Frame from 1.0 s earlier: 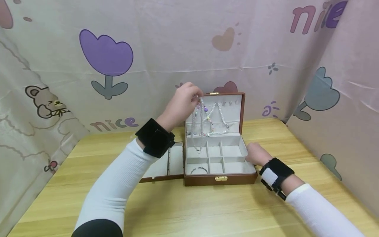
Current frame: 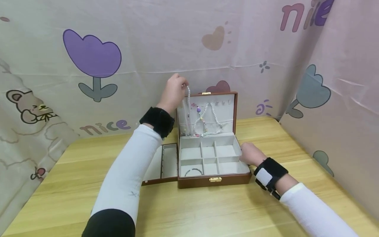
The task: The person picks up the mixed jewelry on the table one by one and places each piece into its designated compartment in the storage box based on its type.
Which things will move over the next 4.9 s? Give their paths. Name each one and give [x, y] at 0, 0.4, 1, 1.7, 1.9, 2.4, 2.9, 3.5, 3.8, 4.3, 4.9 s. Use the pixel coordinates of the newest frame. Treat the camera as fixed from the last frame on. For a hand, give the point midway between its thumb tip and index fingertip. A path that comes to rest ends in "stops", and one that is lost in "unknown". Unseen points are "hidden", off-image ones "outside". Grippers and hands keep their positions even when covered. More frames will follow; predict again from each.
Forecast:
white pearl necklace: [187, 112] [187, 117] [189, 117] [187, 120] [187, 121] [188, 121] [188, 120] [187, 120] [190, 117] [192, 114] [192, 121]
left hand: [183, 86] [185, 94] [188, 96] [183, 102] [185, 102] [185, 102] [186, 104] [185, 106] [185, 122] [198, 118] [185, 107]

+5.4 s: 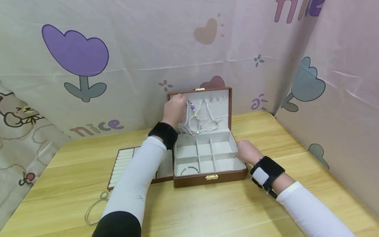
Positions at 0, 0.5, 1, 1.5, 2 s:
left hand: [180, 101] [182, 105] [178, 125] [187, 130] unknown

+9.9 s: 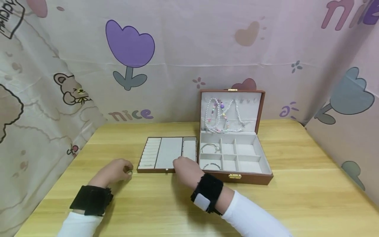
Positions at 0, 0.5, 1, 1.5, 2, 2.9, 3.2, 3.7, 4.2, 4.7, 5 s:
small silver ring: [129, 172] [133, 169] [146, 163] [147, 163] [147, 168] [145, 171] [212, 163] stops
brown jewelry tray with white lining: [169, 154] [169, 154] [169, 153] [169, 153] [167, 155] [166, 159] [165, 159] [161, 160] [156, 174] [171, 169] [193, 164]
left hand: [127, 175] [128, 173] [142, 166] [142, 166] [139, 171] [140, 171] [132, 166] [126, 165] [114, 172] [127, 166] [150, 162]
right hand: [176, 173] [176, 169] [176, 169] [176, 169] [178, 172] [178, 175] [178, 175] [179, 177] [186, 176] [205, 169] [230, 165]

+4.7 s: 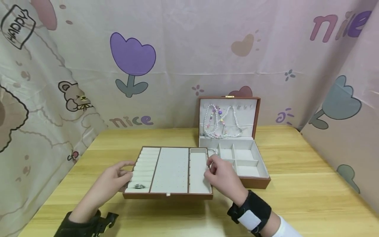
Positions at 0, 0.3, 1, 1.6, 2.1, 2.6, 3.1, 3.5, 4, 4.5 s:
brown jewelry tray with white lining: [171, 172] [193, 166] [240, 158] [238, 155] [233, 150] stops
left hand: [129, 170] [152, 165] [199, 162] [200, 160] [197, 157] [197, 157] [197, 160] [195, 149] [194, 118] [195, 123]
right hand: [205, 172] [228, 168] [270, 162] [265, 157] [259, 156] [258, 155] [258, 157] [256, 153] [253, 125] [254, 127]

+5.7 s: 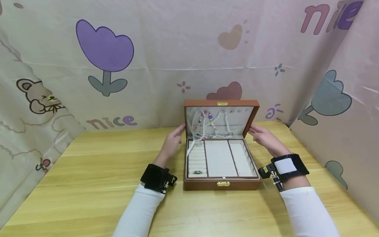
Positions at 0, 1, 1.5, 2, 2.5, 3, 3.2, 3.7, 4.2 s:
brown leather jewelry box with hinged lid: [221, 143] [223, 150] [223, 156] [224, 158] [223, 159] stops
left hand: [179, 131] [179, 135] [181, 135] [182, 141] [183, 154] [183, 160] [183, 163] [183, 167] [197, 168]
right hand: [249, 131] [256, 128] [258, 134] [260, 143] [260, 156] [259, 163] [259, 167] [259, 173] [241, 167]

